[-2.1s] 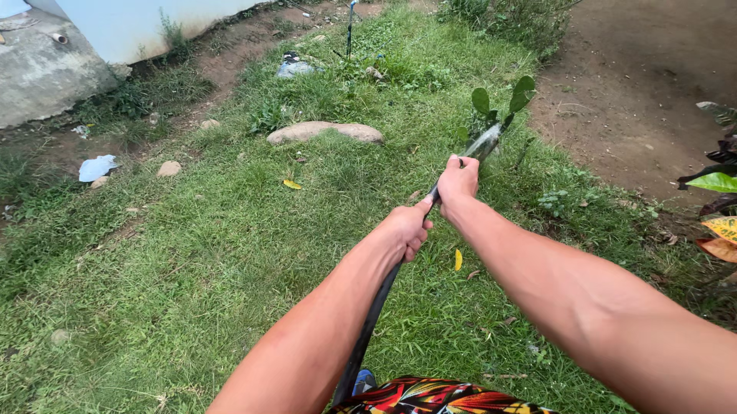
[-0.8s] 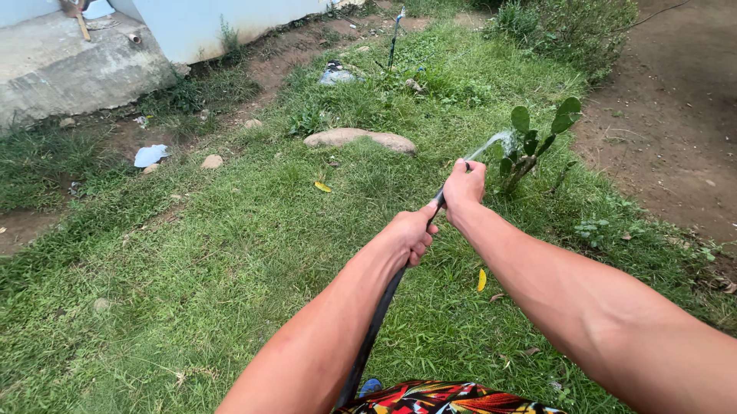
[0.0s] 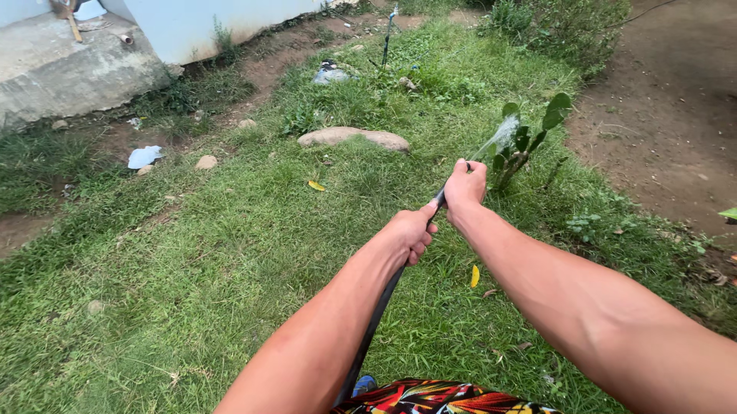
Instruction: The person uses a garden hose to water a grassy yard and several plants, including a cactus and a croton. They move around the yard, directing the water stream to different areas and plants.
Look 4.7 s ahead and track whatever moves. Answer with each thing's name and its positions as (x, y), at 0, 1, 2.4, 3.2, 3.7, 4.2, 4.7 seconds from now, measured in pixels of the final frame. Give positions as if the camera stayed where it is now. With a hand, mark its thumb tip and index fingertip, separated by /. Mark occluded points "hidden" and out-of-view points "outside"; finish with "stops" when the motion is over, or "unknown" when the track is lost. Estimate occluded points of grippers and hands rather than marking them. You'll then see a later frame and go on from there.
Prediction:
black garden hose: (387, 293) (398, 298) (312, 274) (210, 221) (170, 151) (124, 124) (113, 113)
left hand: (432, 203)/(431, 230) (446, 210)/(444, 238) (336, 170)/(339, 194) (176, 131)/(193, 150) (128, 63)/(143, 79) (90, 46)/(106, 62) (73, 38)/(92, 55)
right hand: (461, 161)/(464, 167) (475, 171)/(477, 177) (353, 137)/(361, 141) (173, 102)/(177, 107) (124, 43)/(127, 47) (93, 32)/(97, 35) (79, 27)/(81, 31)

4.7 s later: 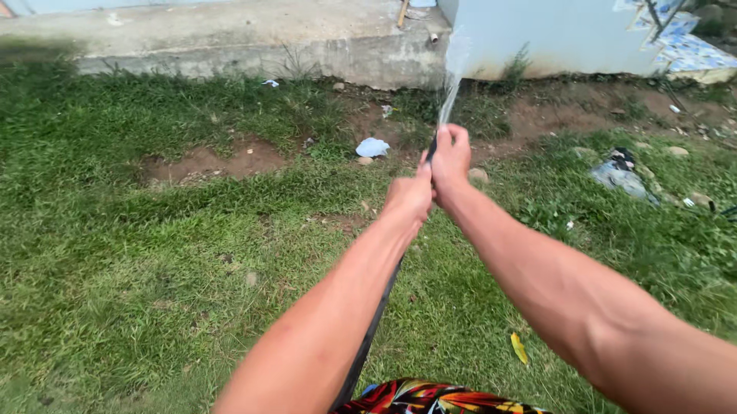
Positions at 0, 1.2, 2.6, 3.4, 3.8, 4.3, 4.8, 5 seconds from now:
black garden hose: (391, 279) (375, 259) (352, 274) (364, 276) (365, 278) (326, 280) (281, 297) (277, 295)
left hand: (427, 159)/(433, 194) (400, 159)/(405, 186) (371, 172)/(377, 201) (390, 178)/(395, 207) (391, 181)/(395, 209) (330, 174)/(340, 203) (265, 189)/(283, 218) (259, 183)/(278, 215)
right hand: (443, 128)/(441, 129) (413, 124)/(411, 127) (383, 138)/(381, 142) (404, 145)/(403, 149) (405, 146)/(403, 150) (337, 138)/(336, 141) (266, 147)/(267, 151) (259, 141)/(261, 144)

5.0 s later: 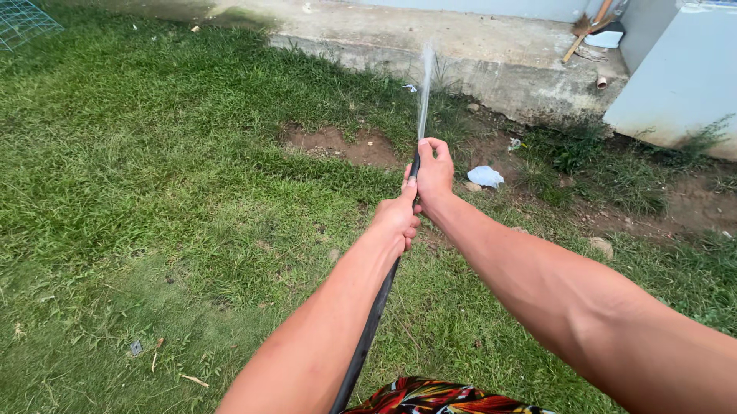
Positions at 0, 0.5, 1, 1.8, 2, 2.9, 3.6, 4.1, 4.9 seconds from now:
black garden hose: (387, 283) (394, 281) (419, 288) (336, 227) (307, 211) (276, 158) (264, 138) (255, 134) (219, 136)
left hand: (413, 177)/(417, 211) (422, 180)/(425, 207) (449, 188)/(452, 218) (353, 161)/(356, 181) (321, 151)/(324, 168) (287, 104)/(289, 121) (278, 85)/(280, 102) (271, 82)/(272, 99) (239, 82)/(239, 100)
right hand: (423, 140)/(422, 143) (432, 134)/(429, 139) (458, 143)/(453, 147) (364, 132)/(362, 135) (331, 126)/(331, 128) (299, 85)/(299, 89) (292, 70)/(292, 75) (286, 65)/(288, 69) (260, 66)/(265, 71)

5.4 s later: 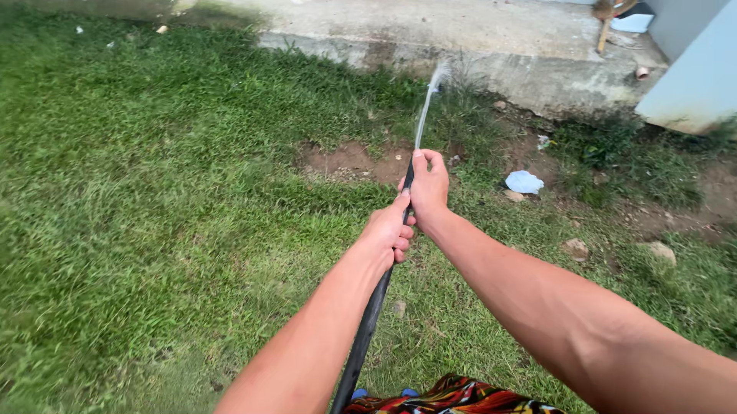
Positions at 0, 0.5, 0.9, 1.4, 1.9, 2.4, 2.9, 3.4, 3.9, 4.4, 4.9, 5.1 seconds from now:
black garden hose: (381, 286) (358, 296) (333, 297) (304, 293) (311, 283) (325, 283) (337, 291) (356, 295) (326, 297) (284, 310) (303, 307) (316, 304)
left hand: (405, 190)/(410, 220) (370, 193)/(380, 224) (334, 195)/(347, 224) (298, 194)/(313, 222) (310, 189)/(323, 217) (337, 191)/(345, 220) (358, 199)/(364, 229) (385, 210)/(389, 236) (339, 203)/(349, 230) (276, 211)/(292, 236) (304, 210)/(318, 235) (325, 207)/(337, 234)
right hand: (418, 151)/(414, 155) (377, 152)/(376, 155) (338, 153)/(336, 155) (300, 149)/(301, 151) (318, 145)/(318, 148) (348, 147)/(348, 150) (373, 157)/(372, 161) (405, 167)/(404, 171) (352, 159)/(350, 161) (278, 162)/(278, 163) (311, 163)/(311, 166) (334, 160)/(334, 163)

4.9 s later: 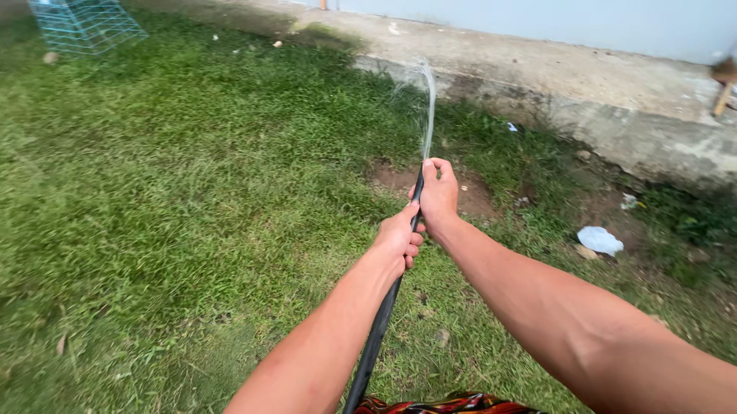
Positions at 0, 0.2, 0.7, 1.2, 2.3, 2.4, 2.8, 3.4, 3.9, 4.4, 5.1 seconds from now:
black garden hose: (393, 290) (404, 290) (430, 295) (450, 303) (385, 288) (383, 285) (368, 281) (348, 283) (367, 290) (411, 292) (443, 299)
left hand: (414, 202)/(420, 228) (433, 203)/(437, 230) (472, 213)/(471, 242) (499, 225)/(496, 253) (404, 190)/(411, 218) (397, 184)/(407, 217) (380, 181)/(389, 212) (353, 181)/(363, 211) (378, 189)/(386, 218) (443, 200)/(445, 230) (484, 215)/(483, 245)
right hand: (427, 162)/(424, 166) (449, 163)/(445, 167) (493, 177)/(488, 181) (522, 191)/(519, 193) (408, 156)/(412, 153) (404, 154)/(407, 151) (384, 143)/(384, 144) (354, 142)/(355, 143) (383, 150)/(383, 151) (455, 165)/(454, 165) (499, 181)/(498, 182)

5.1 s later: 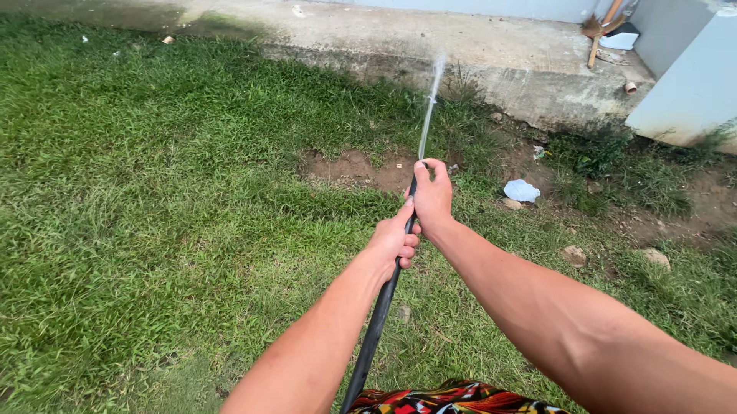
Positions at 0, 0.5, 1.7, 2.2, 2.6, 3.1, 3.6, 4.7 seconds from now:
black garden hose: (388, 291) (356, 295) (376, 291) (321, 290) (273, 287) (200, 243) (129, 198) outside
left hand: (410, 201)/(414, 229) (364, 198)/(374, 227) (395, 201)/(401, 231) (318, 196)/(332, 224) (254, 195)/(272, 220) (175, 159)/(194, 182) (105, 108)/(124, 133) outside
right hand: (418, 164)/(418, 165) (367, 160)/(368, 160) (404, 164)/(404, 163) (321, 157)/(322, 156) (250, 154)/(252, 154) (175, 126)/(178, 127) (110, 80)/(114, 83) outside

